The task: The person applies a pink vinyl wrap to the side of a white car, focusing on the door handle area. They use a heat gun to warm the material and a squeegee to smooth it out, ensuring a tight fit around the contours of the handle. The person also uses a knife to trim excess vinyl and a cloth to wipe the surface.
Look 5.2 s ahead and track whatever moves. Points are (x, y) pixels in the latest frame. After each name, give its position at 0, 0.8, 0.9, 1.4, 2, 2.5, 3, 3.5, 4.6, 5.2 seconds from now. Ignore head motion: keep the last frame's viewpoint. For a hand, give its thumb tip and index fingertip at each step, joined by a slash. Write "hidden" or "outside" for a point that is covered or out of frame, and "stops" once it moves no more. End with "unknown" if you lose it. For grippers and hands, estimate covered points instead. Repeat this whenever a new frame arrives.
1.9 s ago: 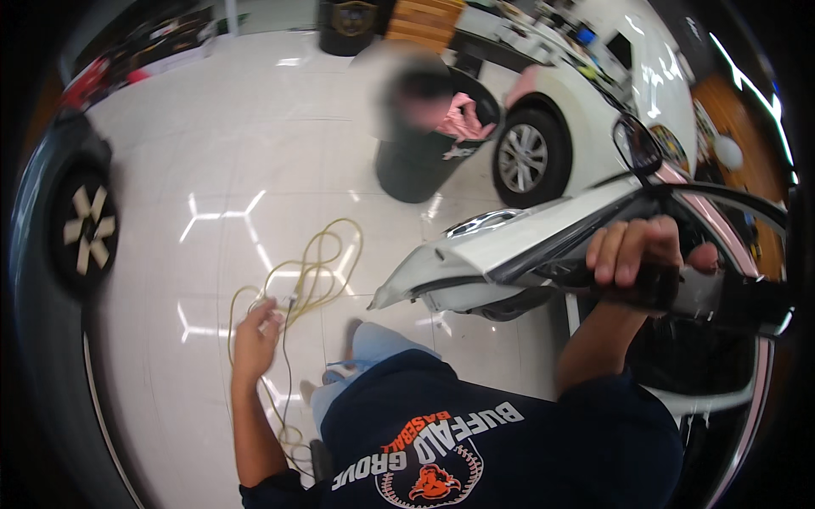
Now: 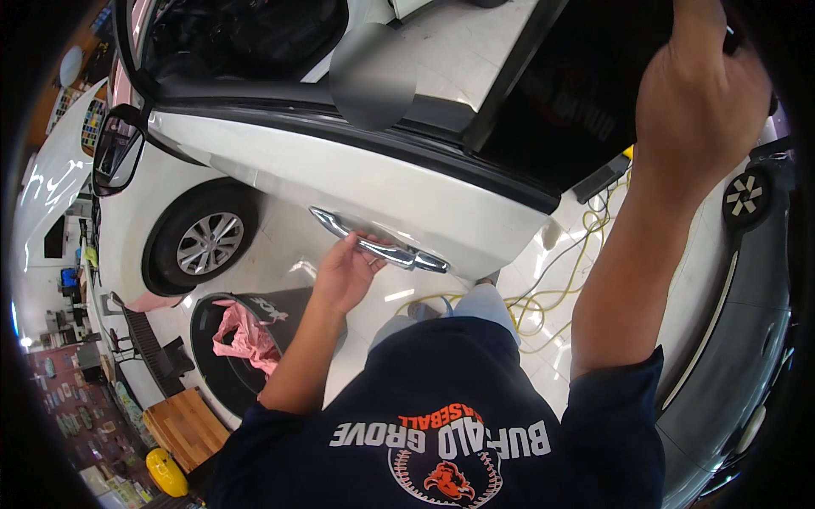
white front car door: (357, 172) (319, 119) (318, 101) (346, 9) outside outside stops
yellow heat gun: (611, 131) (611, 131) (611, 131) (611, 131) (611, 131) (611, 131) (606, 137) (610, 135) outside outside
left hand: (350, 236)/(362, 235) (352, 172)/(358, 158) (358, 161)/(360, 149) (385, 48)/(395, 52) outside (420, 45)/(413, 55) (461, 81)/(451, 88) (454, 55)/(446, 61) outside outside

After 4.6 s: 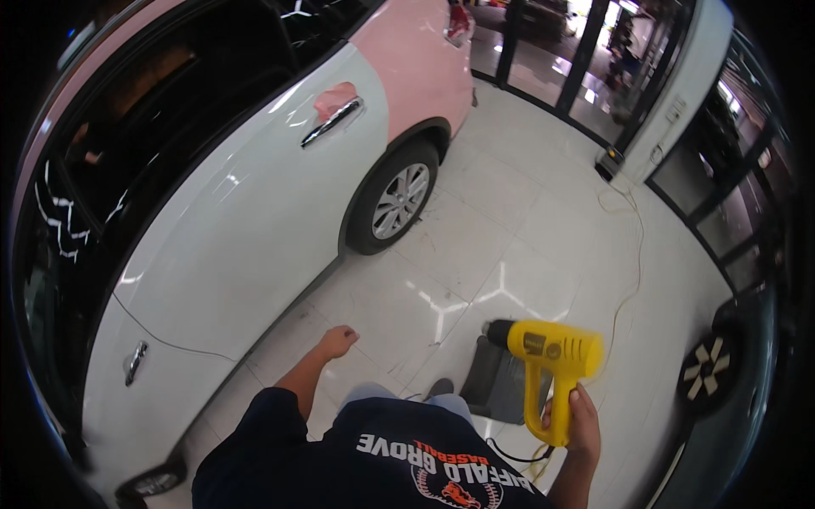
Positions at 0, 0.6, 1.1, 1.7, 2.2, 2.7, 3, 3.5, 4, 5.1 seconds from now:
yellow heat gun: (555, 356) (453, 64) (384, 36) (374, 46) (382, 43) (400, 25) (395, 30) (389, 38) (378, 58) (562, 297)
white rear car door with chrome handle: (242, 229) (242, 229) (242, 229) (269, 230) (252, 242) (236, 253) (241, 245) (248, 240) (261, 230) (268, 214)
left hand: (357, 336)/(352, 336) (355, 166)/(357, 164) (343, 138)/(333, 128) (343, 172)/(355, 147) (336, 173)/(348, 153) (339, 176)/(346, 158) (341, 175)/(350, 155) (339, 174)/(350, 153) (344, 171)/(355, 148) (320, 133)/(315, 125)
right hand: (574, 391)/(561, 384) (503, 81)/(465, 85) (416, 24)/(393, 42) (416, 17)/(400, 42) (418, 36)/(396, 54) (413, 43)/(397, 60) (413, 42)/(398, 59) (420, 43)/(403, 58) (422, 45)/(404, 62) (548, 317)/(555, 323)

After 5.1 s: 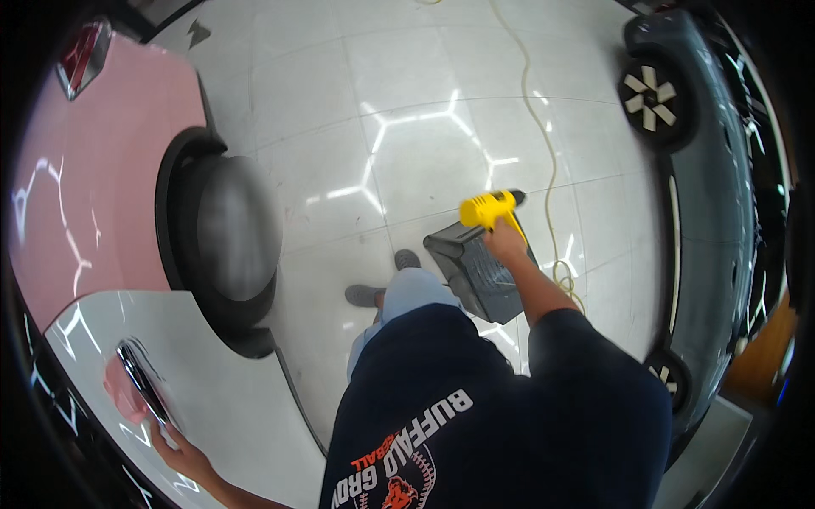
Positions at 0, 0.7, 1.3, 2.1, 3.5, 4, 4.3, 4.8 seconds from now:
yellow heat gun: (490, 210) (501, 270) stops
white rear car door with chrome handle: (210, 407) (210, 421) (179, 443) (148, 392) (151, 418) (166, 414) stops
left hand: (165, 425)/(152, 418) (140, 388)/(134, 382) (132, 385)/(137, 371) (136, 403)/(134, 385) (177, 429)/(165, 407) (190, 407)/(166, 399) (189, 403)/(163, 398) (184, 403)/(159, 399)
right hand: (488, 233)/(499, 227) (492, 272)/(500, 266) (173, 394)/(163, 389) (178, 395)/(178, 397) (153, 377)/(149, 370) (193, 398)/(185, 401) (189, 393)/(179, 398) (179, 397)/(173, 399)

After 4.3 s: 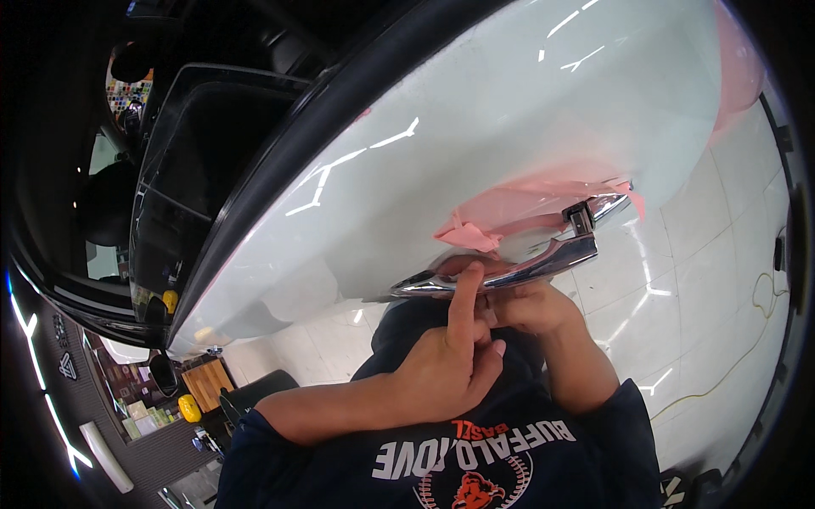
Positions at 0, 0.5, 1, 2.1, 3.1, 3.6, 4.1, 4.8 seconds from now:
white rear car door with chrome handle: (382, 216) (379, 213) (378, 220) (371, 256) (390, 277) stops
left hand: (492, 351)/(459, 266) (488, 340)/(454, 257) (490, 341)/(458, 263) (485, 310)/(464, 256) (470, 339)/(470, 332) (510, 343)/(508, 335) (458, 375)/(456, 368) (475, 333)/(475, 321)
right hand: (491, 319)/(451, 271) (480, 307)/(443, 260) (471, 305)/(441, 265) (553, 325)/(551, 310) (559, 388)/(557, 371) (614, 394)/(613, 384) (569, 443)/(566, 442) (569, 440)/(569, 439)

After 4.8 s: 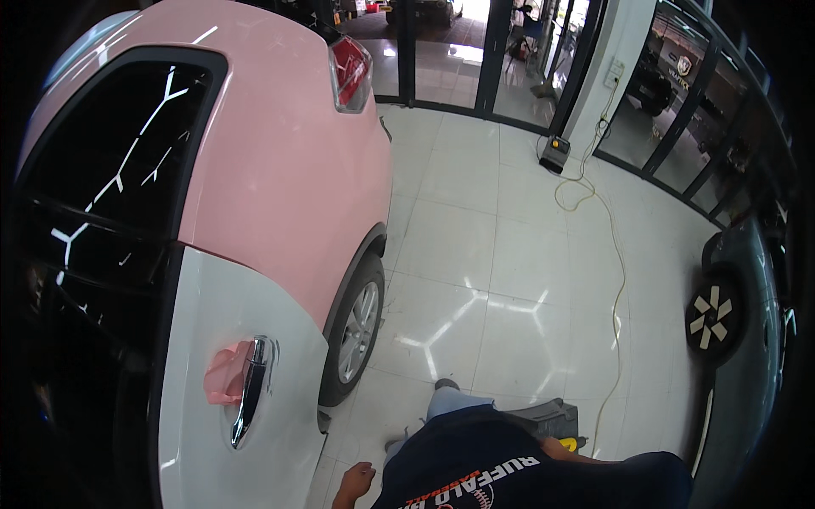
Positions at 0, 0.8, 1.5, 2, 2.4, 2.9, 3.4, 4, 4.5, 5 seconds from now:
left hand: (372, 469)/(368, 464) (441, 400)/(438, 389) (471, 381)/(468, 371) (478, 381)/(473, 373) (460, 389)/(460, 385) (466, 381)/(461, 371) (497, 362)/(491, 363) (510, 348)/(504, 350) (507, 342)/(502, 343) (508, 340)/(503, 341)
right hand: (528, 447)/(533, 446) (535, 400)/(534, 403) (531, 413)/(524, 412) (546, 400)/(548, 406) (544, 386)/(550, 394) (483, 373)/(483, 371) (511, 407)/(506, 404) (518, 379)/(516, 373) (529, 390)/(516, 374) (520, 377)/(520, 373)

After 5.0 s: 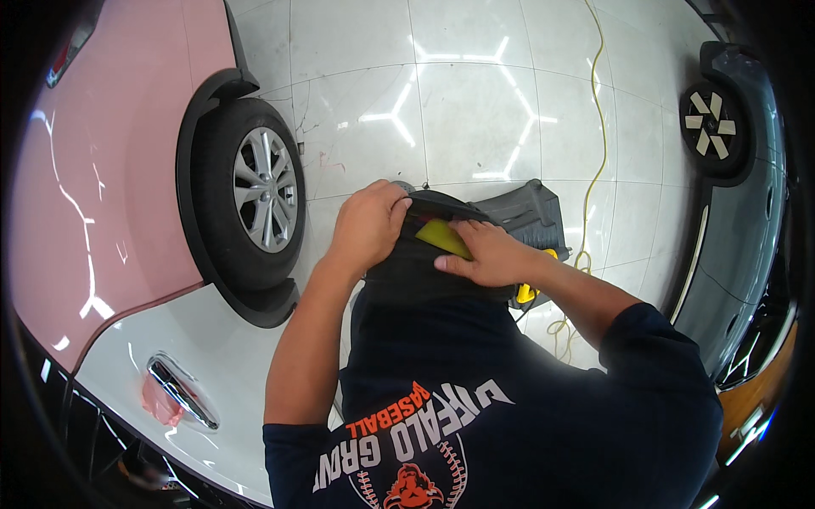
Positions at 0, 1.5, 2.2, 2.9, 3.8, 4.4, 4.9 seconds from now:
yellow-green squeegee: (442, 238) (455, 224) (455, 224) (455, 224) hidden hidden hidden
slim utility knife: hidden hidden hidden (481, 214) (414, 201) (441, 163) (540, 192)
left hand: (406, 201)/(401, 200) (434, 206)/(430, 207) (444, 211)/(439, 213) (423, 210)/(421, 211) (415, 202)/(418, 205) (441, 194)/(442, 185) (399, 202)/(396, 200)
right hand: (441, 255)/(448, 230) (449, 214)/(443, 219) (462, 215)/(457, 221) (497, 218)/(488, 210) (412, 215)/(422, 201) (460, 182)/(459, 180) (530, 191)/(527, 187)

